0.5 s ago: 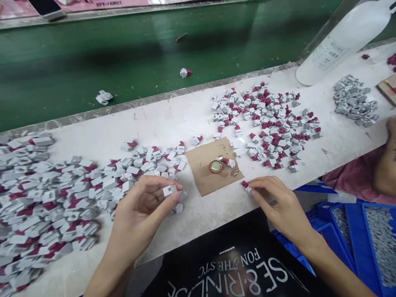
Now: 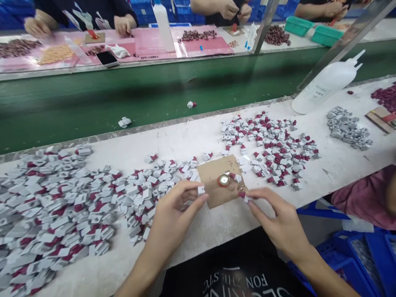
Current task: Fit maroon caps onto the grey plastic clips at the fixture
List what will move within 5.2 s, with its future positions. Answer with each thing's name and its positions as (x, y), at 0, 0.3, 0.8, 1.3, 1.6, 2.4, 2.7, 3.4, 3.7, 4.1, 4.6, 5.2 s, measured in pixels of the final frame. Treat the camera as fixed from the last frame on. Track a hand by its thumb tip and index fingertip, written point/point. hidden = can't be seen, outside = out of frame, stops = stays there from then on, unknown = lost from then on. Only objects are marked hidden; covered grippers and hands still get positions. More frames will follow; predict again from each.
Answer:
grey plastic clip: (201, 191) (211, 190) (215, 185) (224, 180) (228, 183) (190, 109) (188, 106) (36, 127) stops
maroon-capped grey piece: (244, 196) (232, 185) (231, 181) (235, 181) (236, 185) (195, 108) (191, 104) (42, 126) stops
maroon-capped grey piece: (191, 104) (191, 104) (191, 104) (191, 104) (191, 104) (191, 104) (191, 104) (197, 133) (252, 155) (267, 154) (276, 162) (250, 177)
grey plastic clip: hidden hidden hidden hidden hidden hidden hidden hidden hidden hidden (222, 125) (210, 157)
left hand: (207, 193)/(206, 189) (217, 194)/(217, 185) (220, 188)/(220, 183) (229, 183)/(229, 179) (232, 187)/(232, 183) (192, 115)/(188, 113) (187, 113)/(183, 109) (194, 140)/(191, 138) (233, 175)/(241, 167) (231, 151)/(233, 144) (220, 129)/(220, 127) (217, 163)/(210, 155)
right hand: (250, 201)/(245, 197) (237, 186)/(230, 182) (235, 182)/(230, 179) (235, 183)/(233, 178) (234, 187)/(230, 181) (252, 176)/(248, 178) (263, 186)/(260, 188) (260, 176)/(254, 177) (233, 178)/(235, 165) (258, 160)/(250, 158) (266, 165)/(259, 166) (243, 182)/(239, 175)

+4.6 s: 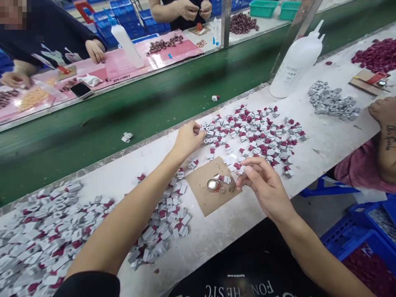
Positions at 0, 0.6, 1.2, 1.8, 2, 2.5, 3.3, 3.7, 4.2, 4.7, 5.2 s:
maroon-capped grey piece: (239, 168) (211, 192) (195, 199) (191, 205) (191, 205) (196, 200) (135, 198) (96, 174) (152, 121) (47, 155) (47, 155)
grey plastic clip: (202, 130) (185, 174) (189, 196) (195, 191) (197, 192) (201, 189) (144, 194) (101, 177) (148, 123) (43, 157) (43, 157)
maroon-capped grey piece: (215, 98) (215, 98) (215, 98) (215, 98) (215, 98) (215, 98) (215, 98) (145, 126) (235, 158) (223, 177) (219, 178)
left hand: (202, 135)/(201, 132) (196, 173)/(191, 167) (200, 196)/(200, 189) (204, 188)/(199, 186) (210, 189)/(208, 181) (214, 187)/(213, 182) (175, 183)/(170, 181) (157, 168)/(152, 166) (159, 120)/(155, 119) (200, 144)/(204, 139) (207, 137)/(210, 134)
right hand: (244, 165)/(241, 167) (227, 186)/(223, 180) (221, 186)/(218, 183) (225, 179)/(224, 177) (222, 182)/(222, 179) (222, 179)/(223, 178) (174, 156)/(170, 157) (144, 129)/(146, 127) (227, 164)/(229, 164) (222, 184)/(224, 181) (221, 183)/(222, 180)

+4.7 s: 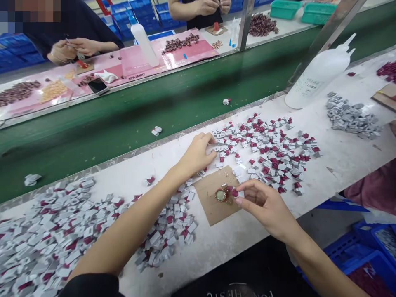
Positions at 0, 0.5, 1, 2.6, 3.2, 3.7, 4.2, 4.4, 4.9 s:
maroon-capped grey piece: (237, 193) (235, 195) (226, 198) (230, 196) (161, 137) (152, 134) (140, 131) stops
grey plastic clip: hidden (219, 139) (200, 177) (223, 195) (156, 139) (147, 136) (135, 131) stops
maroon-capped grey piece: (226, 101) (226, 101) (226, 101) (226, 101) (226, 101) (226, 101) (174, 128) (206, 151) (204, 181)
grey plastic clip: hidden hidden hidden hidden hidden hidden hidden (222, 145) (219, 162)
left hand: (211, 150)/(216, 146) (219, 144)/(222, 141) (207, 177)/(207, 173) (233, 195)/(235, 189) (160, 141)/(156, 139) unknown
right hand: (234, 197)/(235, 193) (234, 198)/(233, 192) (229, 193)/(229, 196) (235, 186)/(233, 190) (228, 170)/(226, 170) (240, 171)/(237, 174) (234, 162)/(226, 160) (225, 150)/(219, 147) (217, 161)/(219, 160)

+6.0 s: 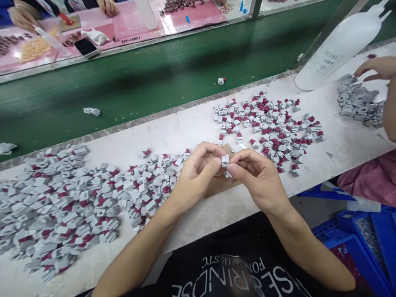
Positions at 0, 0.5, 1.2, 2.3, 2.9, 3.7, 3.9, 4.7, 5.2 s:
maroon-capped grey piece: (228, 173) (211, 206) (254, 138) (266, 125) (243, 145) (219, 173) (217, 176) (215, 165) (222, 151)
grey plastic clip: (225, 160) (216, 164) (230, 141) hidden hidden hidden hidden hidden hidden
grey plastic clip: hidden hidden hidden hidden (210, 153) (207, 170) (204, 174) (194, 165) (213, 152)
left hand: (223, 158)/(226, 158) (214, 158)/(217, 164) (239, 145)/(227, 148) (243, 132)/(246, 124) (221, 161)/(222, 166) (223, 173)/(222, 173) (218, 176)/(219, 175) (209, 170)/(206, 167) (223, 163)/(222, 161)
right hand: (223, 168)/(230, 167) (214, 182)/(220, 167) (241, 145)/(241, 143) (256, 144)/(257, 141) (249, 148)/(243, 150) (226, 178)/(225, 172) (227, 179)/(225, 177) (230, 168)/(227, 167) (232, 160)/(229, 160)

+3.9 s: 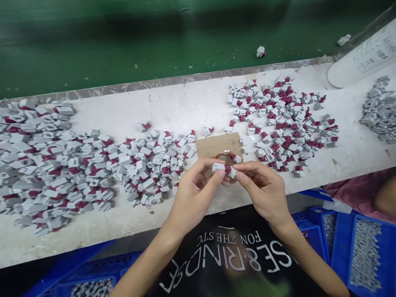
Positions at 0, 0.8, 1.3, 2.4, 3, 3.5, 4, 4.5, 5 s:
maroon-capped grey piece: (231, 171) (235, 160) (246, 152) (179, 28) outside stops
grey plastic clip: (218, 167) (212, 158) (234, 151) (172, 8) (34, 2) stops
maroon-capped grey piece: (261, 52) (261, 52) (261, 52) (261, 52) (210, 4) (227, 115) (233, 158) (227, 128) (214, 130)
grey plastic clip: hidden hidden hidden hidden hidden (264, 127) (252, 154) (267, 129) hidden
left hand: (227, 168)/(227, 166) (218, 160)/(214, 156) (235, 155)/(232, 152) (178, 61)/(171, 57) (196, 59)/(197, 64) (226, 131)/(224, 125) (238, 162)/(236, 154) (227, 136)/(226, 129) (220, 138)/(217, 133)
right hand: (234, 172)/(232, 169) (239, 161)/(237, 159) (246, 154)/(242, 154) (248, 118)/(243, 120) (260, 131)/(254, 128) (255, 132)/(262, 128) (243, 156)/(250, 151) (265, 129)/(260, 127) (236, 96)/(232, 93)

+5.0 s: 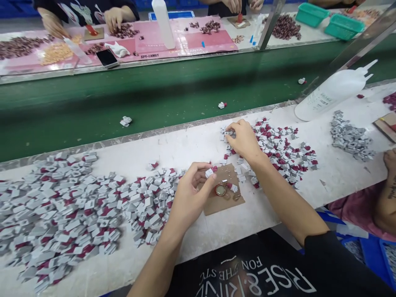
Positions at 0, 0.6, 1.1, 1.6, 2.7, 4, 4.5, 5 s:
maroon-capped grey piece: (211, 172) (234, 154) (255, 155) (265, 157) (230, 189) (241, 170) (227, 188) (241, 169)
maroon-capped grey piece: (222, 105) (222, 105) (204, 108) hidden hidden hidden hidden hidden
grey plastic clip: hidden hidden hidden hidden (220, 163) (228, 170) (207, 164) (222, 169)
left hand: (217, 173)/(214, 169) (241, 157)/(228, 158) (202, 114)/(205, 107) (245, 149)/(247, 147) (230, 166)/(224, 164) (236, 172)/(231, 165) (213, 165)/(209, 162) (230, 172)/(227, 167)
right hand: (228, 134)/(224, 132) (234, 160)/(232, 156) (255, 155)/(250, 155) (266, 158)/(264, 155) (233, 194)/(227, 193) (245, 172)/(244, 169) (233, 189)/(227, 189) (243, 172)/(243, 170)

